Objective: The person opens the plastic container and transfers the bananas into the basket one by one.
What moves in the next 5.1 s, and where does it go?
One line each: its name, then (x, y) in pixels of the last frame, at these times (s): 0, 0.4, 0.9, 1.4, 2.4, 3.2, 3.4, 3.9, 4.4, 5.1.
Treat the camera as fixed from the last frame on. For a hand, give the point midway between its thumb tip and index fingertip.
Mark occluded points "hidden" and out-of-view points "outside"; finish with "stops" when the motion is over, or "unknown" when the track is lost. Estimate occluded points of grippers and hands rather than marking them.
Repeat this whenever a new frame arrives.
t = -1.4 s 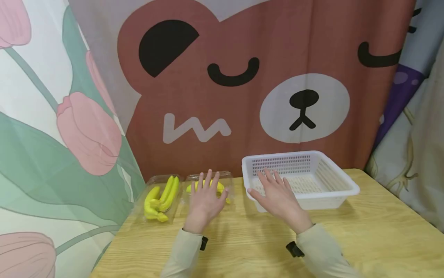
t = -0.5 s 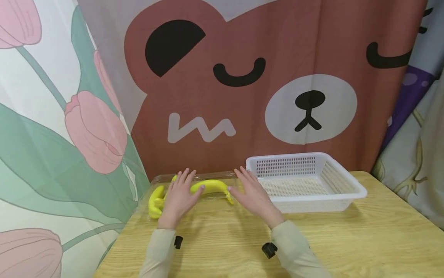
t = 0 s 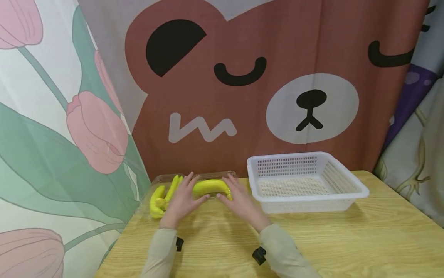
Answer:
yellow banana bunch: (214, 186) (214, 186) (214, 185) (215, 187) (215, 191) (215, 194) (215, 194) (215, 194) (215, 195) (219, 195)
left hand: (206, 187) (206, 192) (204, 192) (203, 195) (202, 202) (200, 204) (200, 204) (199, 204) (198, 204) (194, 196)
right hand: (221, 186) (225, 191) (228, 193) (231, 195) (231, 198) (231, 201) (230, 201) (231, 203) (230, 196) (234, 179)

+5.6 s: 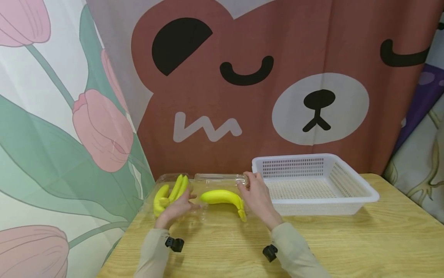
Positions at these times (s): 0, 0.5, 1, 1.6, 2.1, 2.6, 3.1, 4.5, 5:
clear hinged plastic container: (221, 198) (218, 199) (218, 194) (219, 188) stops
yellow banana bunch: (225, 197) (221, 194) (221, 194) (221, 194) (221, 194) (221, 194) (221, 193) (219, 187) (217, 179)
right hand: (241, 178) (240, 183) (241, 175) (240, 174) (231, 182) (225, 187) (224, 191) (226, 188) (224, 183)

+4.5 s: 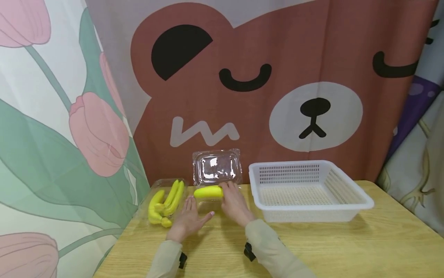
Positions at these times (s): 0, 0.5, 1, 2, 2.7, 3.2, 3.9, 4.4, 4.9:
yellow banana bunch: (216, 192) (215, 184) (217, 182) (231, 168) (245, 162) (258, 162) (275, 165) (290, 169) (298, 173)
right hand: (223, 194) (221, 188) (223, 188) (240, 176) (254, 170) (266, 171) (285, 172) (299, 175) (307, 178)

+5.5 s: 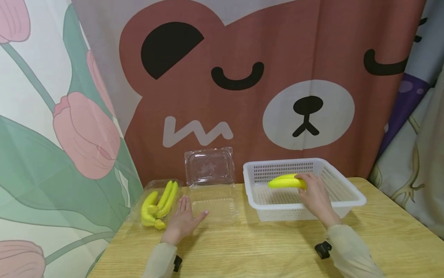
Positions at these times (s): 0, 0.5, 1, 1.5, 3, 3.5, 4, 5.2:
yellow banana bunch: (291, 181) (290, 190) (292, 187) stops
right hand: (300, 183) (299, 183) (298, 182) (295, 180) (268, 182) (253, 184) (233, 186) (183, 203)

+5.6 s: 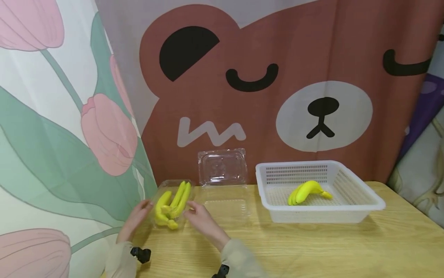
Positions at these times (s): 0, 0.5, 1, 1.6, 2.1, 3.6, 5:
clear plastic box of bananas: (172, 204) (172, 204) (173, 205) (173, 199) (174, 187) (196, 177) (228, 173)
left hand: (153, 202) (154, 203) (154, 203) (153, 200) (154, 188) (176, 182) (211, 177)
right hand: (184, 207) (179, 216) (179, 217) (181, 212) (184, 199) (212, 182) (249, 178)

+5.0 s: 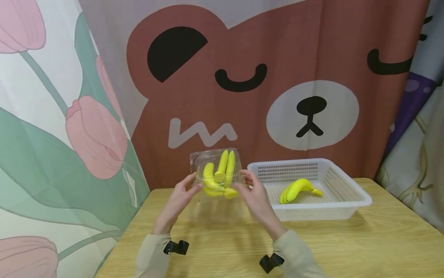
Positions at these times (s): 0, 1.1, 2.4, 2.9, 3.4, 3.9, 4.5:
clear plastic box of bananas: (219, 173) (240, 171) (264, 171) (272, 171) (274, 171) (275, 175) (282, 185)
left hand: (202, 178) (223, 176) (248, 177) (256, 178) (258, 179) (258, 183) (258, 189)
right hand: (239, 178) (262, 176) (289, 176) (297, 176) (301, 176) (298, 180) (308, 193)

